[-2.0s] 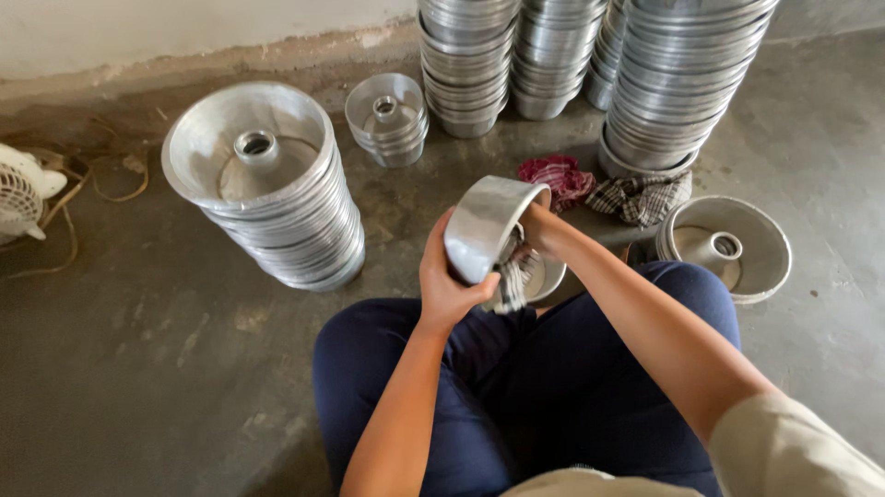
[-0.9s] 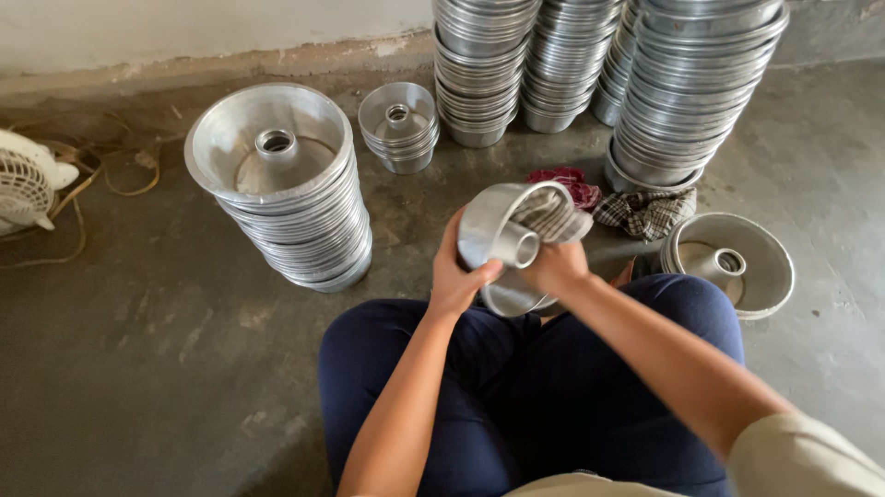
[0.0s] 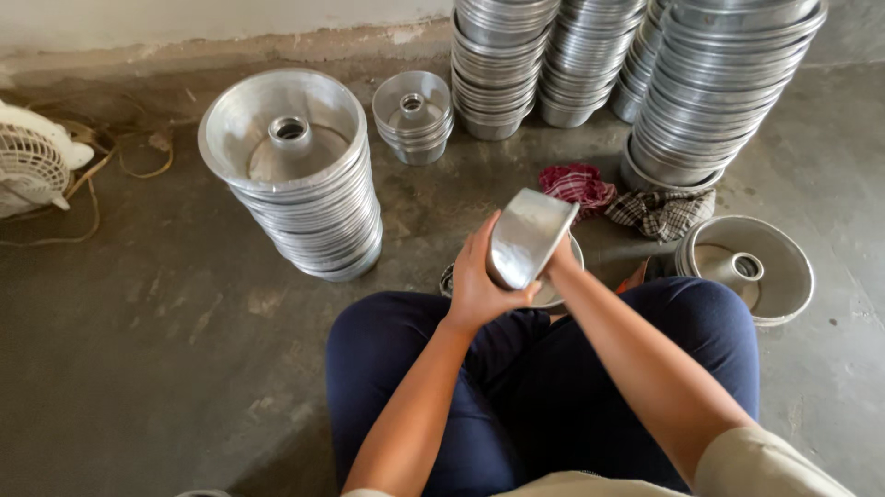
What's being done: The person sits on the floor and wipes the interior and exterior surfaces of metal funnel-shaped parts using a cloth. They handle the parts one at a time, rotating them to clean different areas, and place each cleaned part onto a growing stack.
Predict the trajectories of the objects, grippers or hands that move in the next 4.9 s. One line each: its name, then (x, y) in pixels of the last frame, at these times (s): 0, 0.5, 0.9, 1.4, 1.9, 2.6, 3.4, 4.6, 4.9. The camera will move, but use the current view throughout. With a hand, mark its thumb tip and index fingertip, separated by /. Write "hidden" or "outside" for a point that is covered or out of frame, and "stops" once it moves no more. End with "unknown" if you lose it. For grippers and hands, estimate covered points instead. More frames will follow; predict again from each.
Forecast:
aluminium tube cake pan: (532, 240) (509, 232) (530, 239) (549, 262) (519, 235) (507, 237) (501, 237) (521, 259) (488, 237)
grey-and-white checked cloth: (535, 250) (539, 261) (510, 239) (563, 194) (529, 232) (578, 199) (555, 246) (564, 202) (566, 235)
left hand: (532, 287)/(496, 213) (489, 255)/(452, 208) (500, 261)/(473, 214) (500, 253)/(493, 246) (484, 238)/(502, 236) (432, 241)/(457, 224) (473, 231)/(488, 233) (478, 247)/(491, 246) (423, 246)/(442, 224)
right hand: (511, 230)/(507, 222) (537, 258)/(534, 259) (495, 255)/(491, 241) (544, 238)/(554, 204) (503, 260)/(513, 239) (593, 209)/(577, 200) (544, 260)/(544, 255) (571, 187)/(551, 195) (549, 243)/(554, 233)

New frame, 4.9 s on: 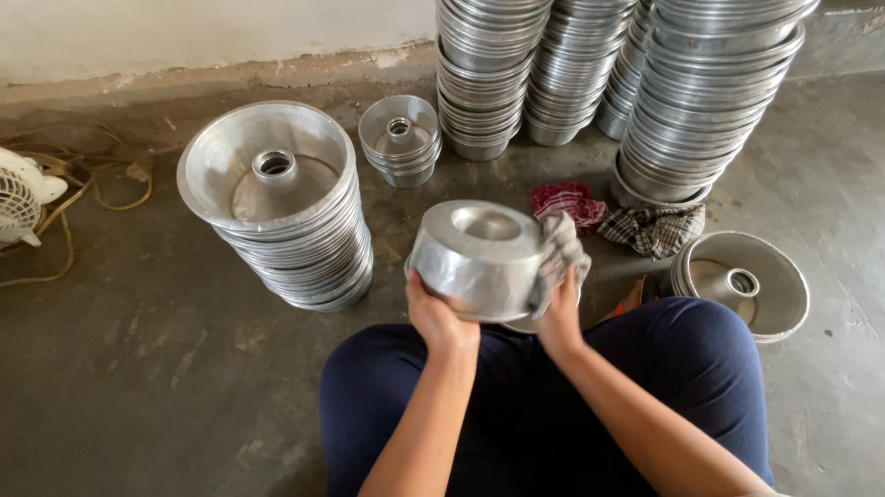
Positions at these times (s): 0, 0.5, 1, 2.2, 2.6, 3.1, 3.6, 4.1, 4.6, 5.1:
aluminium tube cake pan: (480, 260) (489, 278) (667, 216) (735, 280) stops
aluminium tube cake pan: (268, 166) (268, 166) (268, 166) (268, 166) (271, 167) (262, 150) (397, 160) (516, 227) (521, 241) (496, 252)
grey-and-white checked cloth: (559, 257) (561, 245) (727, 284) (570, 146) (379, 220) (387, 201) (492, 222) (626, 246) (624, 239) (563, 199)
left hand: (413, 272)/(432, 249) (543, 312)/(529, 312) (547, 319)/(550, 274) (387, 231)/(373, 216) (211, 189)/(173, 181) (191, 175)/(185, 190) (365, 241)/(304, 155) (502, 289)/(472, 203) (503, 297)/(485, 216) (452, 259)/(434, 238)
right hand: (542, 265)/(546, 254) (532, 243)/(549, 227) (731, 250)/(739, 242) (565, 160)/(581, 117) (345, 160)/(371, 153) (346, 157)/(363, 157) (490, 174)/(487, 161) (684, 208)/(668, 209) (682, 203)/(663, 204) (606, 193)/(577, 176)

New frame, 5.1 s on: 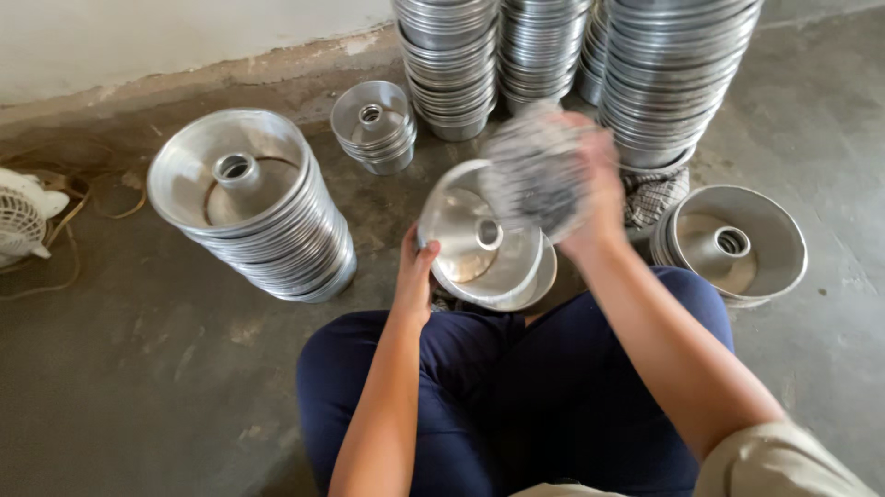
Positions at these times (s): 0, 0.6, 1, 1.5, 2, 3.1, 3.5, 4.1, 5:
aluminium tube cake pan: (480, 232) (447, 231) (445, 225) (479, 234) (477, 238) (462, 240) (459, 240) (477, 236) (490, 238)
grey-and-white checked cloth: (535, 171) (456, 211) (493, 238) (458, 262) (514, 189) (521, 182) (467, 284) (460, 272) (449, 252)
left hand: (434, 243)/(419, 223) (431, 251)/(402, 219) (427, 253)/(397, 215) (443, 247)/(426, 215) (449, 252)/(432, 211) (443, 258)/(419, 208) (451, 269)/(415, 214) (495, 274)/(445, 212) (420, 263)/(416, 221)
right hand: (578, 161)/(548, 145) (431, 241)/(430, 216) (479, 215)/(484, 222) (446, 227)/(433, 220) (511, 233)/(494, 203) (500, 245)/(499, 222) (459, 262)/(452, 264) (483, 233)/(479, 221) (428, 296)/(421, 253)

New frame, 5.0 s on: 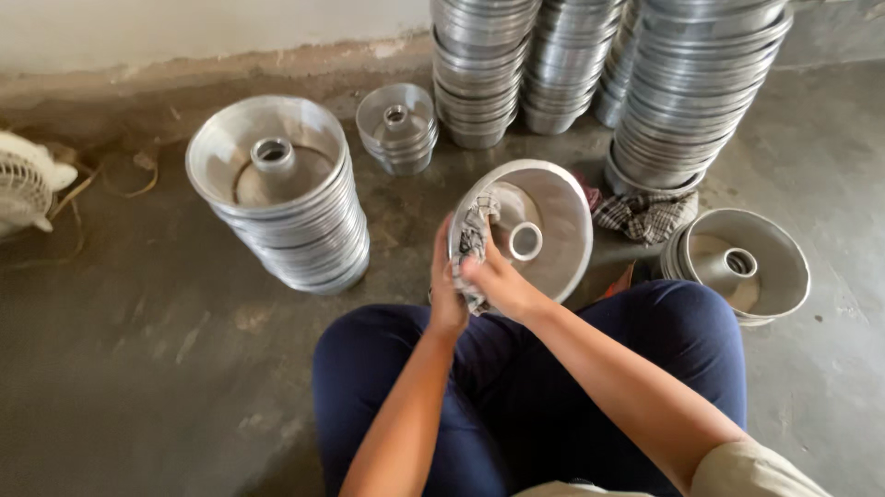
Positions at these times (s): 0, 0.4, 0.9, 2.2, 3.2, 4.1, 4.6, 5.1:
aluminium tube cake pan: (521, 236) (496, 276) (496, 234) (495, 253) (520, 252) (489, 242) (742, 205) (732, 265)
grey-and-white checked cloth: (474, 248) (503, 252) (495, 243) (542, 280) (555, 193) (556, 231) (782, 276) (858, 295)
left hand: (448, 256)/(441, 217) (441, 232)/(436, 219) (474, 244)/(472, 228) (463, 241)/(473, 240) (496, 258)/(499, 250) (522, 295)/(527, 269) (518, 279)/(514, 246) (512, 278)/(513, 252)
right hand: (451, 290)/(445, 248) (507, 292)/(512, 263) (483, 280)/(497, 229) (526, 272)/(514, 248) (568, 180)/(560, 187) (541, 218)/(567, 201) (798, 244)/(820, 237) (813, 287)/(880, 288)

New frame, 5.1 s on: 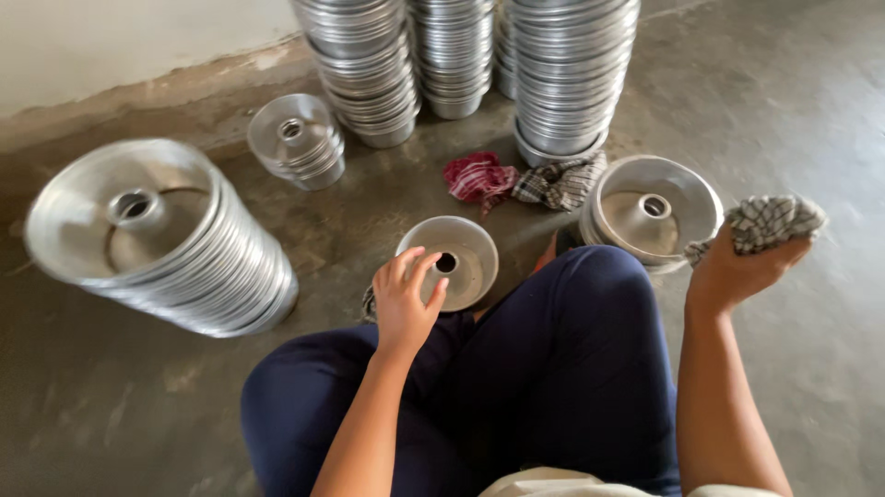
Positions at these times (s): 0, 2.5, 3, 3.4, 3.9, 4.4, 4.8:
aluminium tube cake pan: (124, 211) (124, 211) (124, 211) (124, 211) (124, 211) (90, 208) (72, 209)
grey-and-white checked cloth: (763, 225) (389, 262) (395, 263) (395, 263) (315, 218) (219, 164) (243, 176)
right hand: (724, 226)/(780, 215) (374, 254)/(396, 234) (379, 251)/(395, 233) (378, 254)/(394, 236) (294, 207)/(312, 185) (198, 188)/(235, 150) (216, 172)/(243, 171)

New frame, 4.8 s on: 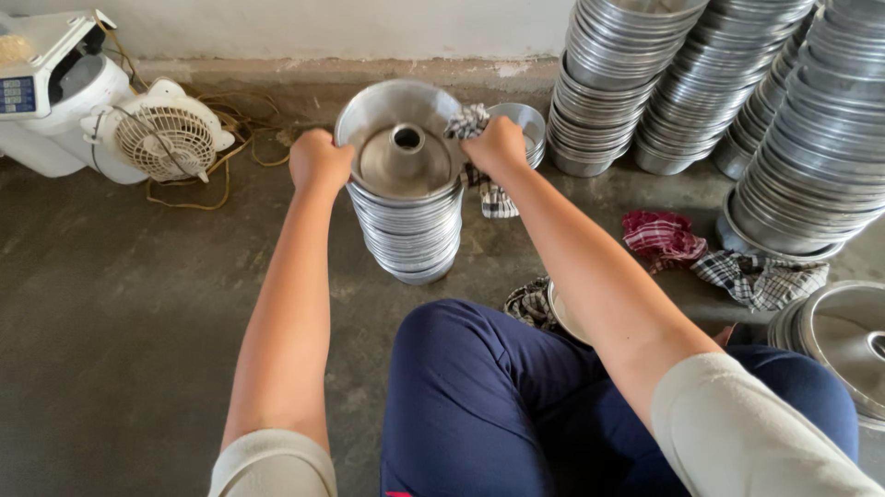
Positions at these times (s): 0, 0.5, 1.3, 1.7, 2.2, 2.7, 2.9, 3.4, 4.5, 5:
aluminium tube cake pan: (402, 139) (537, 165) (645, 260) (610, 256) (607, 266) (608, 268) (604, 255) (594, 249) (613, 269) (625, 258)
grey-and-white checked cloth: (483, 155) (616, 194) (734, 276) (694, 239) (612, 301) (618, 304) (612, 315) (601, 306) (649, 238) (572, 277)
left hand: (348, 149)/(341, 157) (505, 205)/(473, 152) (607, 311)/(604, 230) (572, 267)/(550, 235) (600, 285)/(568, 237) (590, 287)/(559, 235) (565, 272)/(543, 230) (522, 264)/(539, 239) (564, 275)/(557, 232) (562, 268)/(550, 234)
right hand: (466, 144)/(484, 150) (599, 174)/(601, 161) (737, 245)/(737, 244) (700, 255)/(679, 258) (594, 256)/(593, 244) (616, 272)/(617, 273) (607, 276)/(613, 281) (564, 297)/(595, 310) (622, 278)/(623, 253) (561, 255)/(557, 243)

